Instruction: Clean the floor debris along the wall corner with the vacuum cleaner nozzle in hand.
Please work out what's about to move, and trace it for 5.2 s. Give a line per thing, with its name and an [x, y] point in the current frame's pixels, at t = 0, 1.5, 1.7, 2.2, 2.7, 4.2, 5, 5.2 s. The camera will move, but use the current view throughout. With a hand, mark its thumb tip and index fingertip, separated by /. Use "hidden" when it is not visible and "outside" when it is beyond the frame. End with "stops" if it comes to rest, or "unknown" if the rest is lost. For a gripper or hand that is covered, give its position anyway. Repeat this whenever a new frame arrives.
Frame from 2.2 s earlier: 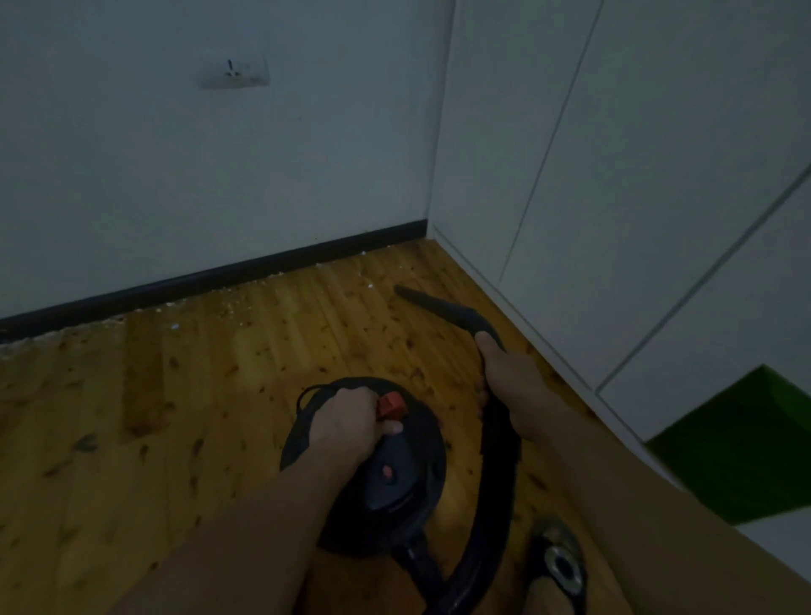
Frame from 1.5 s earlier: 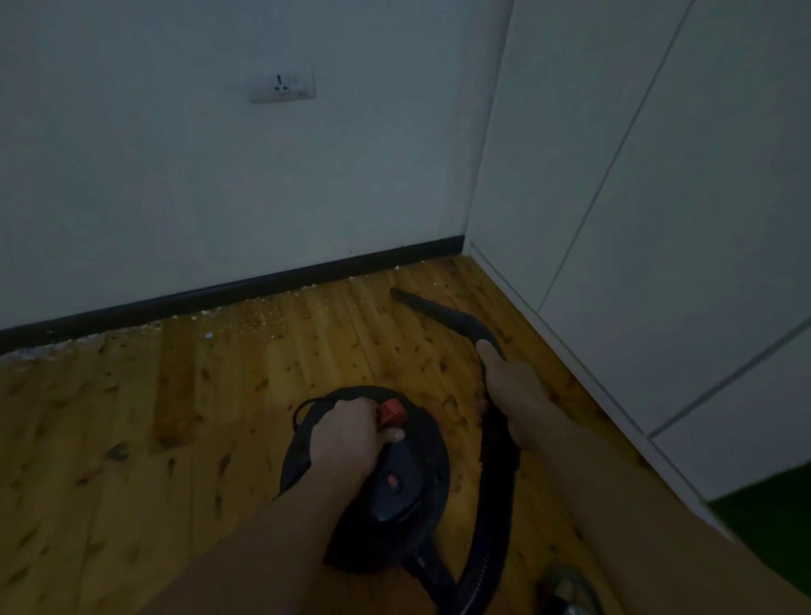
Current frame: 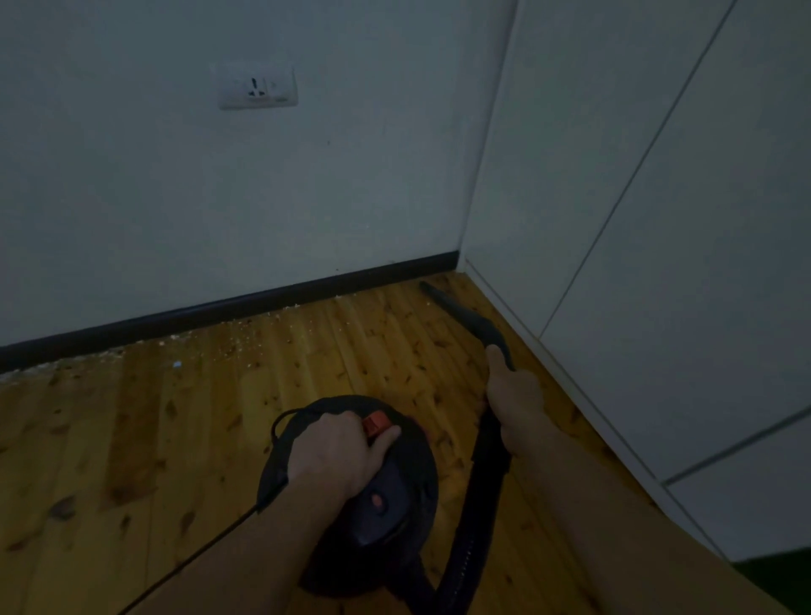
black canister vacuum cleaner: [355, 497] [338, 562] [322, 550] [307, 525] [310, 510] [249, 606] [246, 590] [245, 592]
black vacuum hose with crevice nozzle: [498, 347] [492, 377] [489, 367] [471, 352] [497, 336] [375, 388] [389, 377] [397, 376]
left hand: [402, 421]/[359, 442] [382, 502]/[346, 511] [360, 492]/[328, 499] [347, 469]/[318, 478] [347, 449]/[321, 460] [288, 524]/[253, 534] [287, 510]/[254, 520] [288, 511]/[251, 526]
right hand: [491, 342]/[484, 378] [483, 377]/[476, 412] [478, 367]/[471, 405] [462, 353]/[458, 378] [491, 334]/[477, 372] [366, 388]/[363, 445] [378, 378]/[376, 417] [386, 377]/[392, 407]

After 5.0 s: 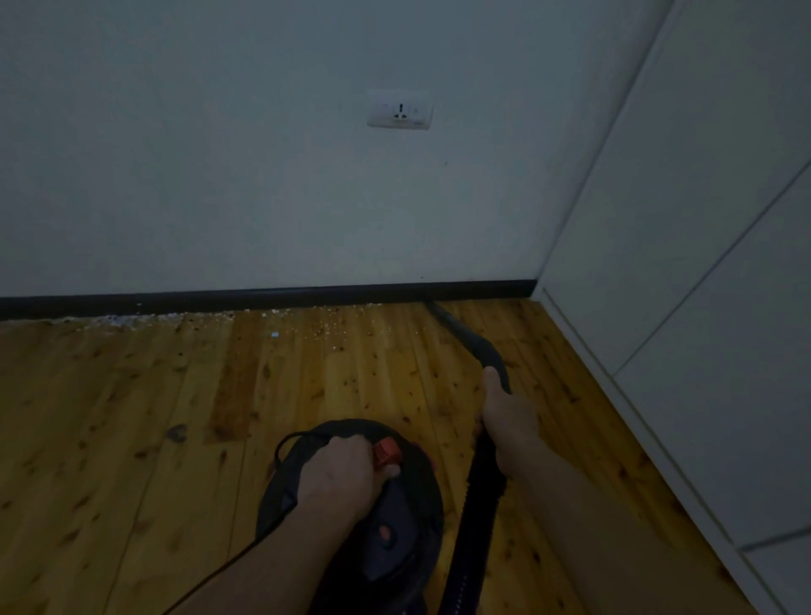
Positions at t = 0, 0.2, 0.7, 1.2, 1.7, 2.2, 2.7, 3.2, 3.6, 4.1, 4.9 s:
black canister vacuum cleaner: [359, 517] [359, 518] [359, 552] outside outside outside outside outside outside [275, 590] [325, 537]
black vacuum hose with crevice nozzle: [497, 368] [505, 368] [513, 398] [494, 453] [450, 455] [413, 455] [359, 441] [329, 423] [341, 421] [387, 422] [452, 379]
left hand: [399, 460]/[367, 463] [398, 462]/[366, 466] [403, 482]/[367, 487] [397, 543]/[355, 540] [376, 543]/[335, 554] [357, 546]/[316, 559] [311, 543]/[266, 555] [295, 528]/[252, 541] [298, 526]/[255, 536] [328, 512]/[287, 515] [372, 468]/[336, 469]
right hand: [489, 366]/[477, 402] [497, 366]/[493, 396] [504, 398]/[497, 448] [476, 450]/[477, 517] [435, 455]/[436, 522] [402, 460]/[403, 515] [347, 445]/[348, 495] [317, 425]/[320, 481] [330, 427]/[334, 468] [376, 425]/[377, 474] [442, 379]/[442, 418]

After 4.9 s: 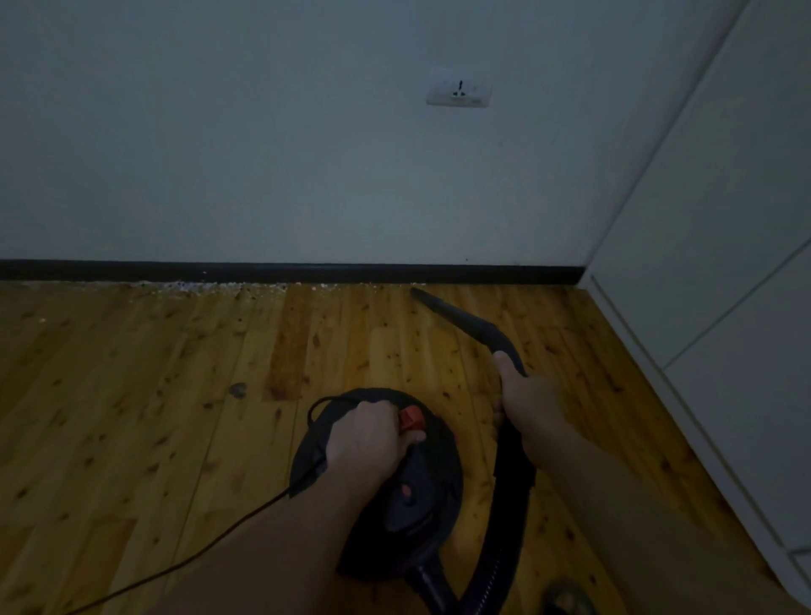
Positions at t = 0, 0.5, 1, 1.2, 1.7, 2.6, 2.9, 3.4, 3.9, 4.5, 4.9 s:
black canister vacuum cleaner: [381, 483] [390, 458] [371, 460] [357, 460] [305, 465] [261, 487] [250, 499] [244, 534] [243, 551] [227, 608] outside
black vacuum hose with crevice nozzle: [506, 351] [502, 330] [449, 330] [430, 331] [369, 331] [324, 350] [306, 366] [319, 413] [317, 435] [383, 510] [371, 588]
left hand: [425, 427]/[392, 426] [432, 405]/[401, 404] [411, 407]/[381, 406] [398, 407]/[368, 409] [349, 409]/[317, 413] [307, 426]/[271, 431] [297, 440]/[262, 443] [311, 486]/[265, 483] [306, 504]/[271, 500] [302, 563]/[261, 551] outside/[263, 589]
right hand: [496, 350]/[493, 388] [492, 332]/[488, 369] [441, 332]/[440, 371] [422, 331]/[422, 373] [361, 332]/[362, 369] [315, 352]/[317, 394] [296, 368]/[301, 412] [307, 412]/[302, 468] [305, 429]/[296, 493] [368, 506]/[351, 571] [355, 577]/outside

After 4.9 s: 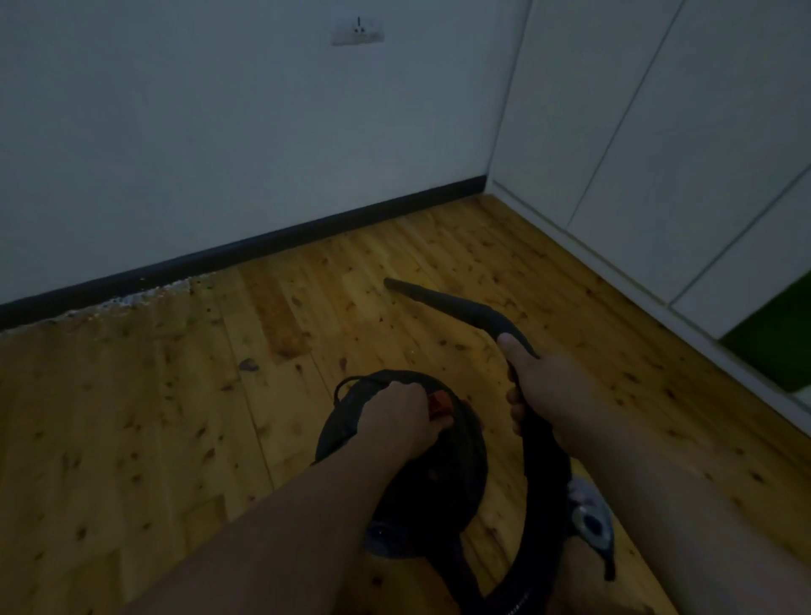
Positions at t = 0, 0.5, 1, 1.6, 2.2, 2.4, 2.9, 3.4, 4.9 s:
black canister vacuum cleaner: [405, 463] [408, 491] [407, 569] [409, 602] outside outside outside outside [133, 596]
black vacuum hose with crevice nozzle: [512, 335] [546, 332] [611, 393] [555, 428] [340, 457] [320, 469] [372, 465] [209, 573] [72, 447]
left hand: [450, 416]/[416, 414] [449, 435]/[420, 435] [457, 502]/[424, 519] [468, 553]/[421, 533] [370, 569]/[324, 563] [344, 589]/[298, 590] outside outside [178, 515]/[125, 531]
right hand: [499, 336]/[504, 383] [525, 336]/[535, 379] [580, 392]/[613, 454] [531, 436]/[570, 505] [317, 459]/[367, 536] [303, 466]/[366, 557] [345, 477]/[449, 530] [184, 583]/outside [55, 461]/[115, 497]

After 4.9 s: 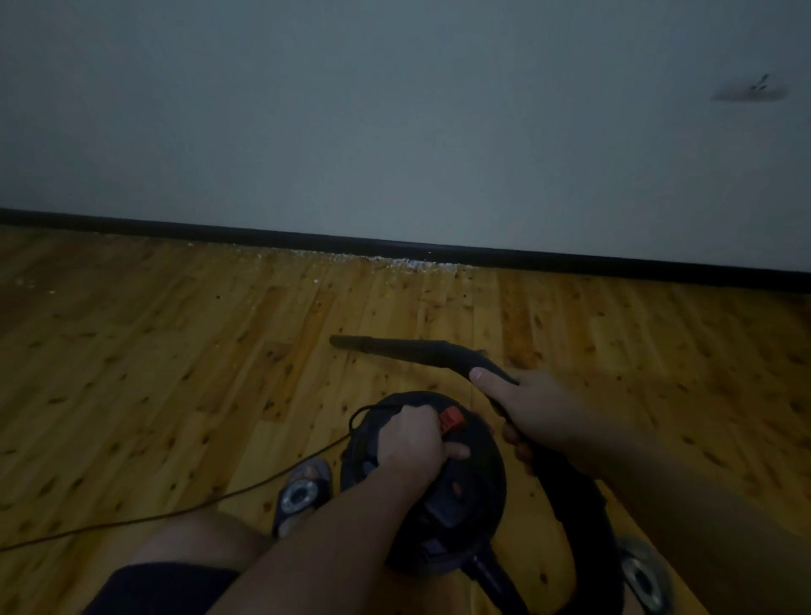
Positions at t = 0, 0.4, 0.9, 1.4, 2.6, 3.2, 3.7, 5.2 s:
black canister vacuum cleaner: [427, 482] [380, 455] [358, 443] [386, 474] [321, 429] [312, 408] [292, 399] [341, 420]
black vacuum hose with crevice nozzle: [482, 369] [412, 346] [347, 328] [390, 330] [300, 313] [289, 302] [267, 284] [347, 294]
left hand: [468, 448]/[436, 435] [417, 420]/[386, 415] [395, 408]/[365, 407] [435, 442]/[398, 430] [326, 392]/[325, 398] [317, 373]/[319, 378] [288, 351]/[294, 360] [372, 376]/[351, 392]
right hand: [472, 372]/[490, 416] [405, 348]/[420, 390] [336, 331]/[363, 368] [380, 336]/[406, 370] [293, 313]/[310, 350] [282, 301]/[296, 333] [261, 283]/[276, 318] [343, 294]/[356, 328]

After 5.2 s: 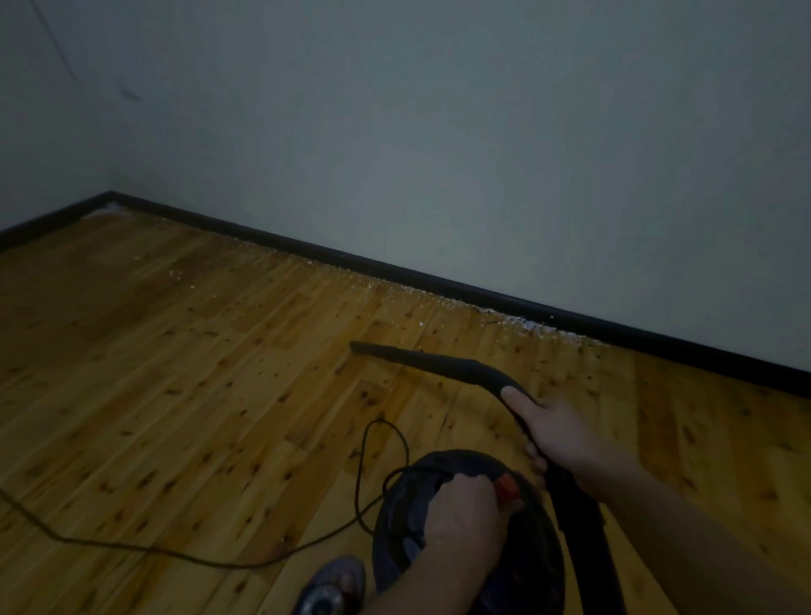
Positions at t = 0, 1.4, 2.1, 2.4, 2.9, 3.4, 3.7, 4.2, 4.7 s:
black canister vacuum cleaner: [470, 545] [585, 603] [598, 611] [601, 607] [610, 580] [622, 558] [629, 543] [637, 534] [633, 529]
black vacuum hose with crevice nozzle: [511, 389] [696, 469] [713, 459] [754, 473] [804, 474] outside outside outside outside
left hand: [518, 499]/[484, 507] [640, 530]/[595, 542] [670, 578]/[613, 545] [673, 575]/[617, 543] [682, 555]/[627, 523] [689, 534]/[639, 504] [697, 520]/[645, 492] [704, 512]/[653, 486] [699, 509]/[651, 482]
right hand: [505, 388]/[516, 437] [679, 470]/[701, 525] [700, 456]/[706, 507] [742, 474]/[757, 529] [793, 474]/[792, 523] outside outside outside outside

